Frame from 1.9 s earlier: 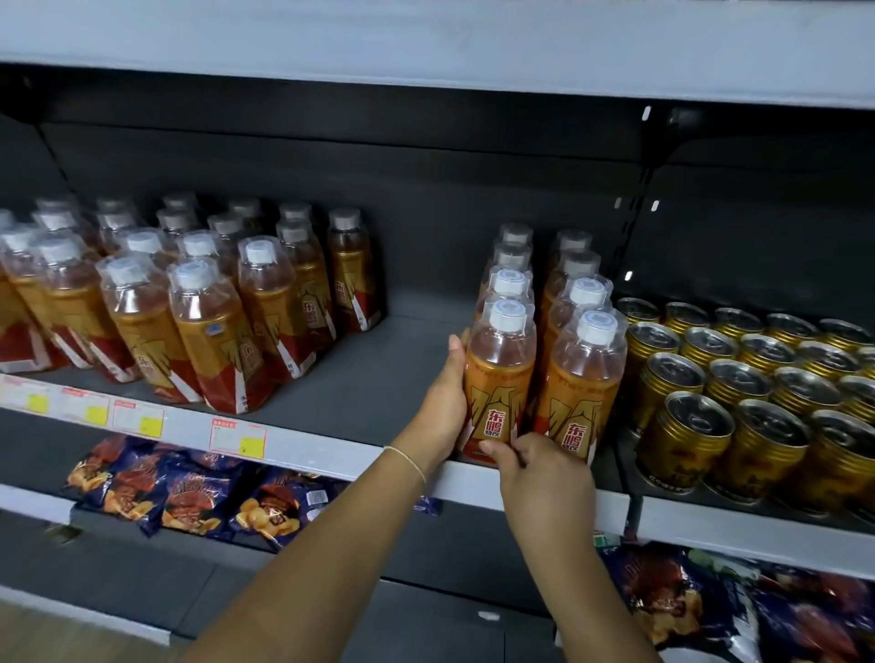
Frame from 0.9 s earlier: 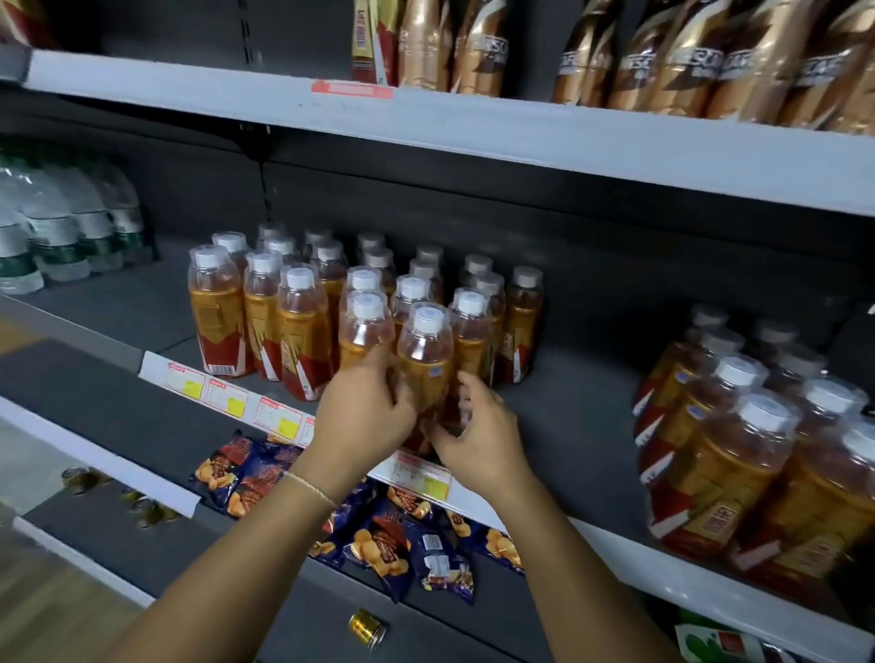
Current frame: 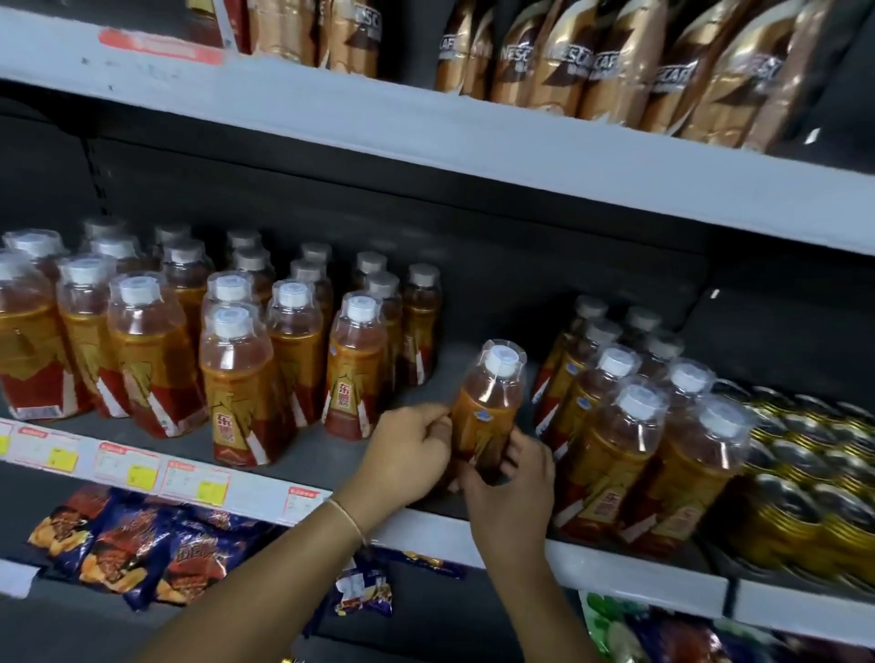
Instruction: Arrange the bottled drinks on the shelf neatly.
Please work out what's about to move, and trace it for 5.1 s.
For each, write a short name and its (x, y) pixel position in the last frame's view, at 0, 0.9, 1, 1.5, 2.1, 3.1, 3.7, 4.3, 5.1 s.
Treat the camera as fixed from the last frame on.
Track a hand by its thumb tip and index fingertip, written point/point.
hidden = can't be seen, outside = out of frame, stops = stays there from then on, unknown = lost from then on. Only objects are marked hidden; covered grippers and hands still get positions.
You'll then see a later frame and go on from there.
amber energy drink bottle: (485, 410) (493, 335) (494, 333) (497, 308) stops
amber energy drink bottle: (420, 325) (420, 325) (420, 325) (420, 325) (427, 335) (495, 371) (491, 366) (492, 362) (491, 336)
left hand: (443, 417)/(453, 436) (439, 390)/(451, 374) (432, 391)/(442, 369) (429, 400)/(433, 367) (420, 408)/(427, 378) (482, 411)/(469, 376) (475, 405)/(460, 371) (472, 405)/(461, 369) (344, 410)/(345, 373)
right hand: (456, 465)/(496, 426) (465, 373)/(503, 363) (465, 373)/(502, 362) (453, 330)/(482, 327) (432, 314)/(447, 292) (487, 394)/(510, 376) (489, 411)/(506, 379) (491, 413)/(504, 386) (360, 417)/(381, 378)

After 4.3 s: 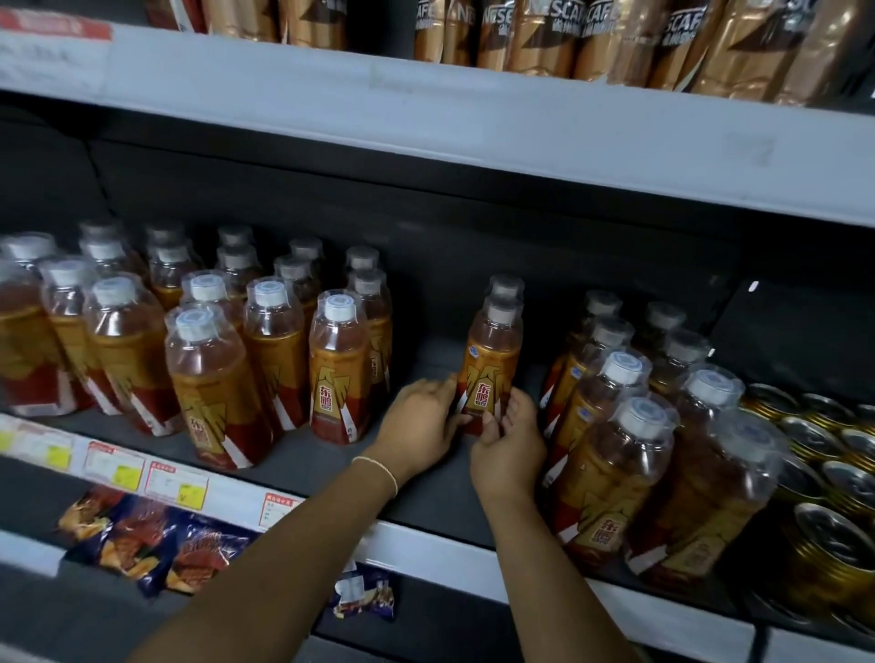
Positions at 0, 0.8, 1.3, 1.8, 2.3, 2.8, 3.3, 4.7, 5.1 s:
amber energy drink bottle: (489, 364) (488, 333) stops
amber energy drink bottle: (339, 366) (345, 366) (448, 401) (476, 401) (480, 399) (474, 380) stops
amber energy drink bottle: (375, 321) (375, 321) (375, 321) (375, 321) (375, 321) (375, 321) (362, 331) (474, 455) (477, 452)
left hand: (467, 410)/(458, 371) (320, 417)/(322, 377) (419, 455)/(422, 419) (455, 455)/(449, 419) (460, 455)/(453, 412) (405, 415)/(400, 373) (323, 444)/(331, 384) (453, 513)/(457, 458) (452, 515)/(454, 454)
right hand: (489, 419)/(504, 390) (344, 422)/(370, 380) (440, 462)/(471, 411) (465, 443)/(505, 409) (469, 442)/(507, 413) (460, 454)/(459, 445) (343, 347)/(385, 324) (460, 509)/(476, 472) (466, 511)/(487, 467)

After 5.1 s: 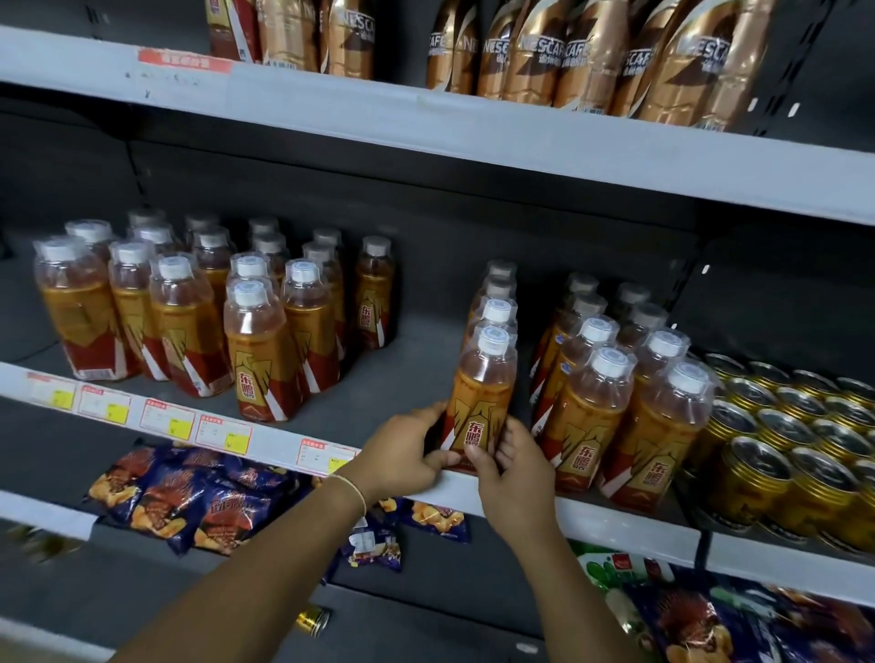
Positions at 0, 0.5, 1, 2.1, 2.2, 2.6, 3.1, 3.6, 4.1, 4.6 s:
amber energy drink bottle: (496, 282) (496, 282) (495, 282) (518, 283) (517, 283) (515, 291) stops
amber energy drink bottle: (489, 303) (489, 303) (491, 299) (515, 302) (514, 302) (508, 318) stops
amber energy drink bottle: (485, 328) (485, 328) (486, 324) (512, 329) (512, 330) (506, 345) stops
amber energy drink bottle: (480, 398) (479, 398) (481, 399) (508, 403) stops
amber energy drink bottle: (261, 351) (261, 351) (261, 351) (261, 351) (261, 351) (261, 351) (261, 351) (263, 351) (335, 365) (419, 326)
left hand: (459, 454)/(459, 407) (444, 348)/(444, 340) (463, 311)/(500, 335) (482, 315)/(525, 335) (483, 320)/(516, 340) (473, 367)/(470, 364) (358, 373)/(367, 362) (214, 377)/(232, 373) (278, 387)/(282, 396) (366, 359)/(392, 340)
right hand: (471, 450)/(487, 415) (464, 446)/(500, 418) (448, 435)/(493, 412) (478, 438)/(520, 423) (479, 437)/(521, 422) (498, 453)/(510, 456) (380, 430)/(385, 402) (248, 394)/(298, 344) (326, 408)/(360, 363) (392, 360)/(436, 337)

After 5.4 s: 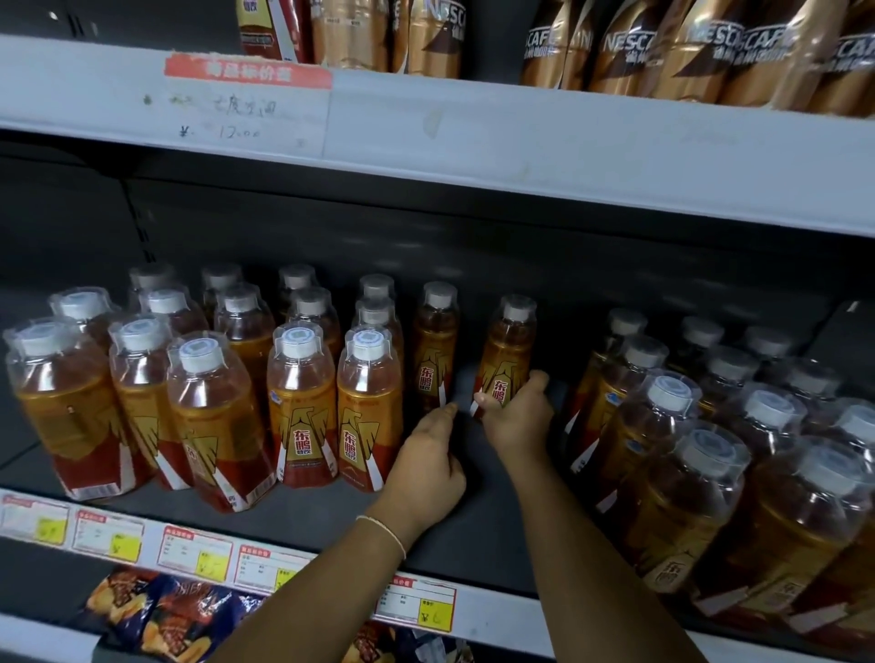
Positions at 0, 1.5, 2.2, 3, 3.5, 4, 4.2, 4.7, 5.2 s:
amber energy drink bottle: (505, 355) (518, 322) stops
amber energy drink bottle: (435, 347) (488, 416) (507, 394) (511, 392) (515, 394) (513, 371) stops
amber energy drink bottle: (369, 407) (369, 407) (369, 407) (369, 407) (369, 407) (369, 407) (371, 394) (403, 431) (502, 450)
left hand: (444, 453)/(450, 396) (472, 462)/(471, 417) (502, 441)/(490, 392) (505, 449)/(481, 370) (507, 448)/(482, 370) (444, 444)/(461, 421) (357, 451)/(386, 433) (349, 493)/(358, 442) (470, 507)/(475, 468)
right hand: (478, 397)/(520, 379) (490, 379)/(526, 336) (506, 417)/(521, 396) (515, 421)/(531, 398) (520, 428)/(536, 401) (501, 431)/(504, 418) (393, 452)/(409, 400) (386, 482)/(420, 415) (482, 500)/(522, 441)

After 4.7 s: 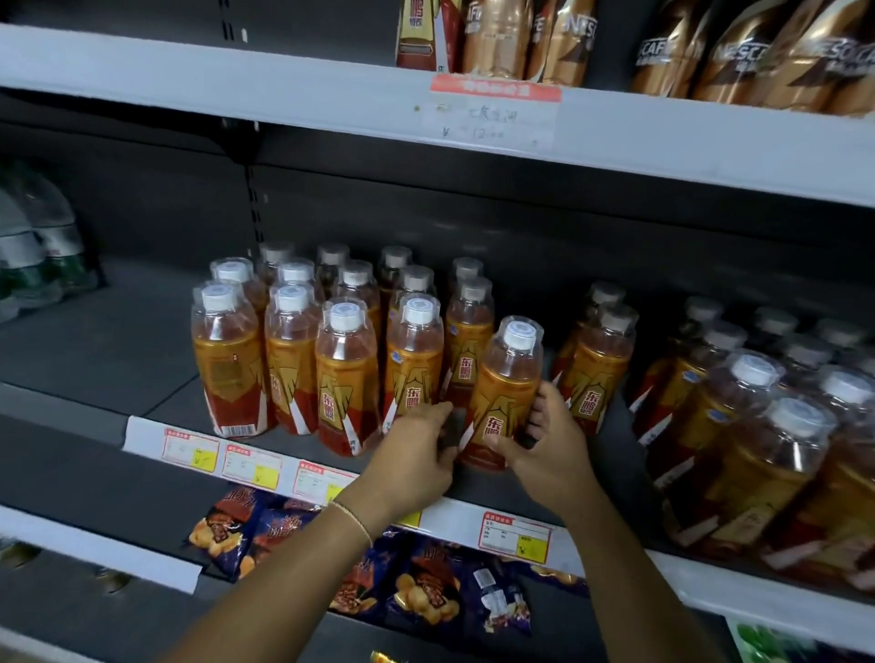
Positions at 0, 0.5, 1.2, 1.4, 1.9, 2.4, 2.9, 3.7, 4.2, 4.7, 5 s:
amber energy drink bottle: (502, 394) (593, 413) (614, 401) (618, 402) (625, 383) (625, 383) (625, 383) (625, 383) (625, 383) (625, 383) (627, 367)
amber energy drink bottle: (468, 339) (468, 339) (468, 339) (468, 339) (468, 339) (474, 353) (546, 435) (612, 450) (612, 449) (612, 448) (604, 444)
left hand: (452, 445)/(457, 403) (555, 465)/(557, 433) (567, 451)/(557, 419) (569, 453)/(559, 414) (480, 418)/(487, 396) (453, 431)/(458, 406) (522, 498)/(531, 444) (574, 505)/(589, 457) (571, 503)/(586, 451) (565, 391)/(552, 372) (568, 349)/(593, 368)
right hand: (482, 438)/(514, 381) (569, 458)/(606, 409) (586, 445)/(617, 404) (586, 443)/(623, 404) (502, 406)/(509, 377) (456, 375)/(477, 349) (528, 473)/(550, 405) (587, 495)/(625, 450) (585, 493)/(624, 447) stops

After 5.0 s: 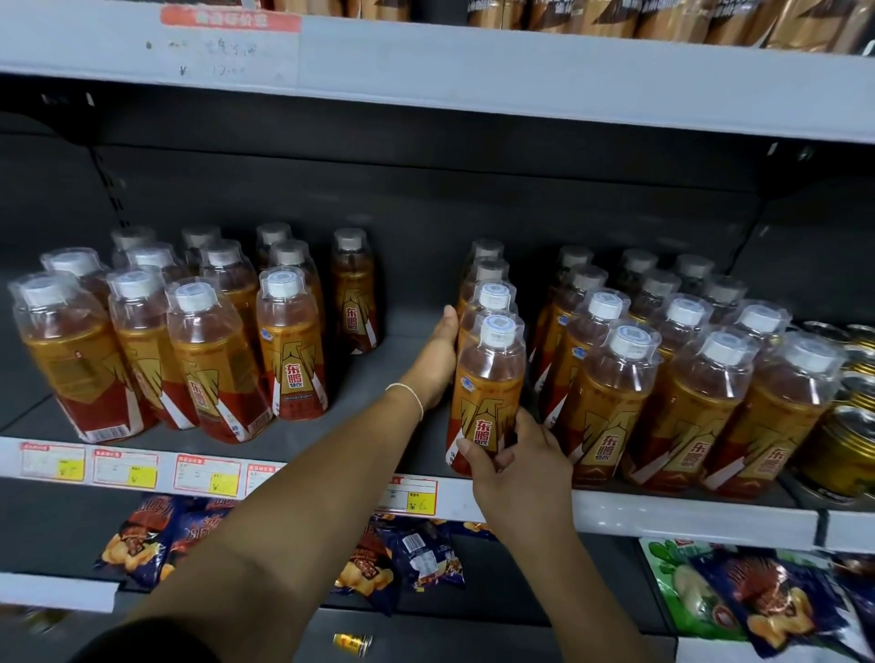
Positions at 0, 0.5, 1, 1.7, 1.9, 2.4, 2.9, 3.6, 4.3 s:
amber energy drink bottle: (483, 260) (482, 258) (493, 258) (509, 260) (510, 261) (504, 270) stops
amber energy drink bottle: (483, 284) (481, 281) (491, 282) (509, 283) (508, 283) (502, 299) stops
amber energy drink bottle: (483, 314) (484, 311) (496, 314) (511, 315) (512, 316) (513, 316) (508, 336) stops
amber energy drink bottle: (485, 394) (486, 393) (496, 395) (517, 396) (517, 396) (519, 395) stops
amber energy drink bottle: (293, 343) (293, 343) (293, 343) (293, 343) (293, 343) (293, 343) (293, 343) (301, 331) (417, 313)
left hand: (452, 308)/(483, 324) (457, 309)/(483, 331) (466, 310)/(489, 336) (483, 311)/(513, 324) (476, 316)/(498, 330) (477, 333)/(510, 347) (398, 374)/(407, 368) (269, 388)/(263, 320) (358, 381)/(377, 340)
right hand: (461, 438)/(505, 398) (461, 437)/(501, 398) (471, 439)/(513, 403) (494, 444)/(540, 403) (496, 439)/(545, 400) (499, 440)/(541, 406) (433, 431)/(441, 400) (280, 390)/(306, 348) (401, 356)/(432, 332)

